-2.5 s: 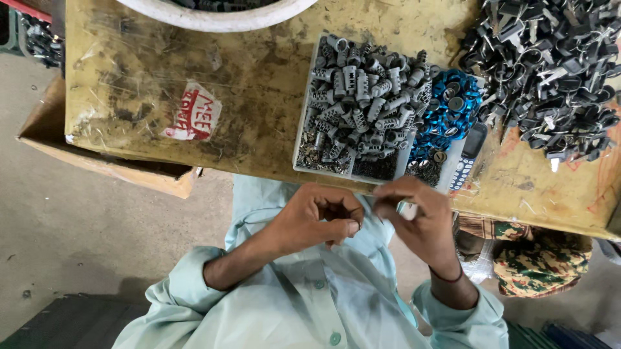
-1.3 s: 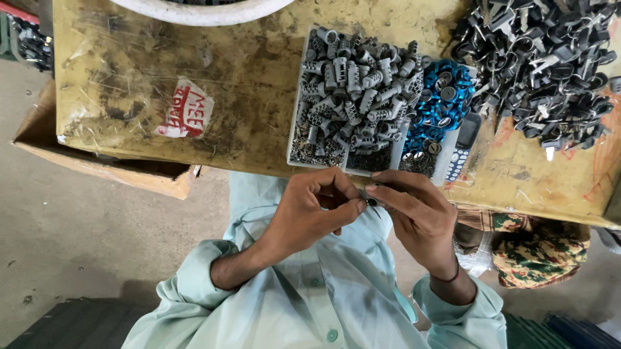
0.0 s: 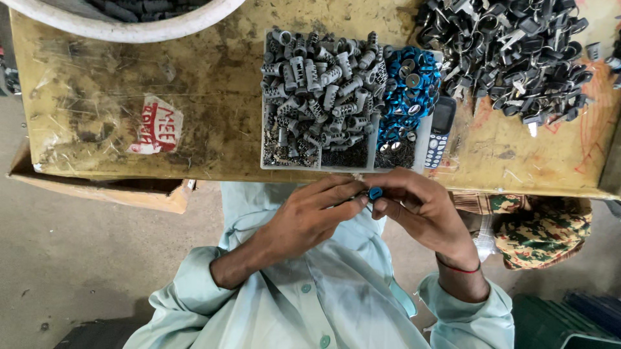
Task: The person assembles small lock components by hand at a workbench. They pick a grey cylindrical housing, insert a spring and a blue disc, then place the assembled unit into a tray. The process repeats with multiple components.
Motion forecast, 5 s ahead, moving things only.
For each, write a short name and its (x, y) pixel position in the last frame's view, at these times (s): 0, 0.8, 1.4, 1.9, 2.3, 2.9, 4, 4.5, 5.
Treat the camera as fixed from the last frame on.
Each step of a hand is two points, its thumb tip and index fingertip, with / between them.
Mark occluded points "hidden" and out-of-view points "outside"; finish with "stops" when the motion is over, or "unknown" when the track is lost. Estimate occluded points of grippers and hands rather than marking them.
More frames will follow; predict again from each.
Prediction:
grey lock cylinder housing: (371, 196) (363, 219) (369, 219) (371, 220) (364, 213) (358, 216) (359, 207) (414, 169) (470, 131)
blue disc cap: (375, 194) (367, 220) (375, 218) (377, 221) (371, 214) (364, 217) (364, 207) (416, 173) (470, 139)
black-headed keys on a ring: hidden hidden hidden hidden hidden (484, 117) (372, 205) (473, 148) (468, 155)
left hand: (338, 214)/(359, 203) (358, 226)/(370, 204) (366, 228)/(375, 208) (368, 230)/(378, 212) (364, 225)/(373, 203) (357, 229)/(366, 208) (357, 220)/(358, 203) (315, 182)/(313, 161) (267, 174)/(275, 160)
right hand: (382, 207)/(374, 186) (374, 222)/(364, 198) (441, 170)/(428, 143) (430, 164)/(428, 141) (432, 171)/(429, 154) (486, 130)/(495, 123) (374, 216)/(364, 182) (471, 167)/(498, 135) (363, 165)/(370, 155)

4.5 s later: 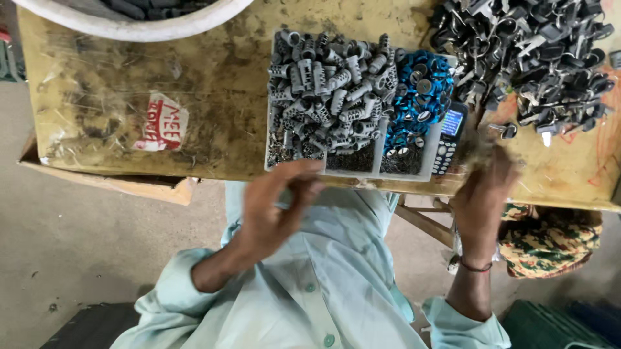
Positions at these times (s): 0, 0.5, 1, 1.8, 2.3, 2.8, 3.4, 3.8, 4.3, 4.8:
grey lock cylinder housing: (420, 176) (480, 139) stops
blue disc cap: (422, 181) (479, 148) stops
small metal shutter with spring: hidden hidden hidden hidden (348, 184) (368, 199) (362, 211) (368, 221) (364, 247) (367, 224)
left hand: (318, 184)/(317, 164) (271, 173)/(280, 159) (266, 174)/(279, 164) (288, 171)/(279, 166) (338, 187)/(345, 176) (354, 198)/(363, 188) (356, 217)/(360, 207) (362, 227)/(367, 216) (358, 250)/(364, 240) (358, 229)/(365, 217)
right hand: (479, 174)/(509, 143) (368, 167)/(376, 158) (376, 161)/(381, 153) (377, 158)/(378, 152) (382, 183)/(378, 184) (375, 195)/(369, 194) (470, 177)/(459, 154) (454, 169)/(440, 154) (324, 260)/(316, 245) (413, 163)/(414, 154)

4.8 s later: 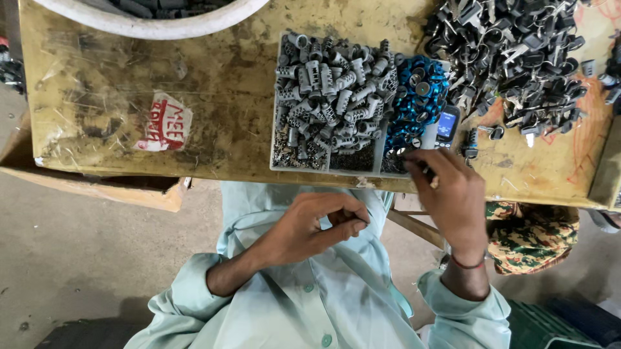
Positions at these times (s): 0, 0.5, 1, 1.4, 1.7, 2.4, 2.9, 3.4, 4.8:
small metal shutter with spring: (367, 223) (366, 220) (368, 223) (368, 222) (367, 221) (349, 196) hidden hidden hidden
left hand: (359, 228)/(364, 216) (355, 224)/(363, 213) (361, 229)/(366, 218) (361, 227)/(364, 217) (361, 226)/(362, 216) (343, 199)/(344, 198) (339, 203)/(337, 202) (347, 215)/(345, 197) (350, 194)/(346, 186)
right hand: (409, 163)/(409, 155) (358, 158)/(369, 148) (362, 167)/(369, 155) (353, 163)/(356, 150) (355, 155)/(338, 140) (369, 191)/(356, 177) (373, 209)/(352, 193) (357, 210)/(363, 181) (368, 205)/(372, 190)

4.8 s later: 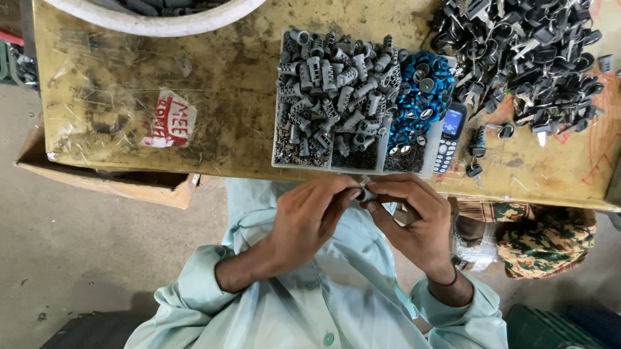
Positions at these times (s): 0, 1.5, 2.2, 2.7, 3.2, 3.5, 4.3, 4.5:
grey lock cylinder housing: (363, 193) (412, 165) (377, 129) hidden hidden hidden hidden hidden
small metal shutter with spring: hidden (341, 180) (364, 206) (373, 227) (370, 211) (368, 212) (369, 184) (369, 184)
left hand: (353, 192)/(349, 184) (329, 180)/(339, 174) (347, 208)/(359, 200) (355, 234)/(372, 222) (359, 217)/(367, 207) (356, 216)/(362, 207) (359, 186)/(367, 173) (360, 187)/(367, 174)
right hand: (372, 204)/(375, 188) (430, 167)/(417, 155) (378, 148)/(384, 132) (378, 164)/(386, 158) (381, 162)/(388, 157) (375, 166)/(385, 161) (378, 189)/(374, 183) (378, 186)/(377, 182)

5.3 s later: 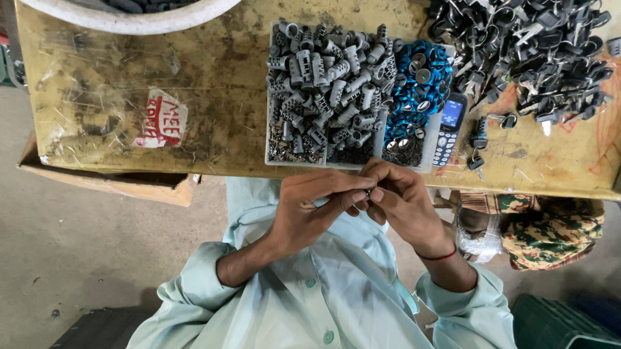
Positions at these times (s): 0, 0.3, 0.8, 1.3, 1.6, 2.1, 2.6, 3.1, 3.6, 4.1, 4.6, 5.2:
small metal shutter with spring: (369, 193) (366, 197) (374, 209) (371, 201) (371, 200) (377, 202) (375, 199) (365, 190) (366, 193) (366, 193) (362, 194) (353, 199)
left hand: (359, 197)/(369, 180) (359, 198)/(361, 188) (366, 211)/(369, 207) (364, 204)/(366, 195) (364, 202)/(365, 196) (371, 204)/(372, 196) (368, 203)/(370, 197) (356, 189)/(366, 186) (356, 192)/(365, 187) (357, 195)/(359, 188) (353, 195)/(359, 188) (350, 201)/(353, 199)
right hand: (377, 191)/(368, 188) (377, 200)/(383, 192) (413, 162)/(415, 154) (419, 151)/(426, 147) (428, 155)/(429, 148) (415, 154)/(419, 149) (428, 153)/(432, 145) (372, 200)/(379, 194) (372, 201)/(377, 194) (372, 198)/(376, 194) (369, 200)/(375, 193) (363, 205)/(363, 196)

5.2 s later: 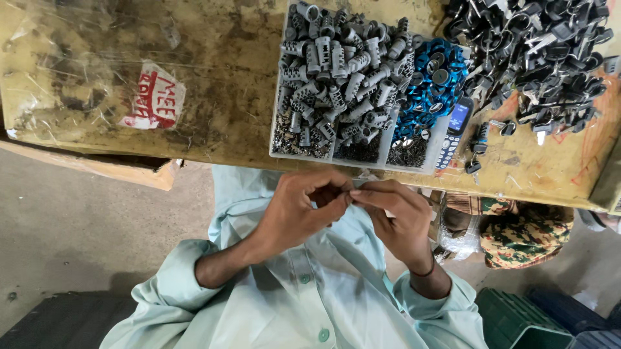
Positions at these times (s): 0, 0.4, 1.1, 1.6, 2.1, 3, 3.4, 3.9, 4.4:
grey lock cylinder housing: (482, 134) (482, 134) (482, 134) (482, 134) (482, 134) (482, 134) (482, 134) (467, 140) (361, 164)
blue disc cap: (480, 142) (480, 142) (480, 142) (480, 142) (480, 142) (480, 142) (480, 142) (467, 149) (367, 170)
black-headed keys on a ring: (475, 160) (475, 160) (475, 160) (475, 160) (475, 160) (475, 160) (475, 160) (469, 167) (374, 182)
grey lock cylinder housing: hidden (354, 139) (366, 192) (356, 191) (364, 205) (362, 193) (359, 196) (362, 189) (350, 182)
blue disc cap: hidden hidden hidden hidden hidden (367, 192) (368, 191) (370, 190) (354, 183)
left hand: (347, 197)/(349, 195) (351, 205)/(354, 203) (353, 195)/(348, 198) (347, 192)/(344, 188) (359, 217)/(364, 204) (341, 212)/(350, 205) (357, 203)/(368, 185) (365, 199)/(373, 182) (348, 187)/(355, 168)
right hand: (358, 201)/(360, 192) (366, 154)/(366, 140) (370, 193)/(371, 179) (370, 198)/(365, 186) (413, 153)/(415, 140) (373, 197)/(371, 189) (367, 192)/(368, 179) (459, 166)/(474, 158) (362, 185)/(389, 175)

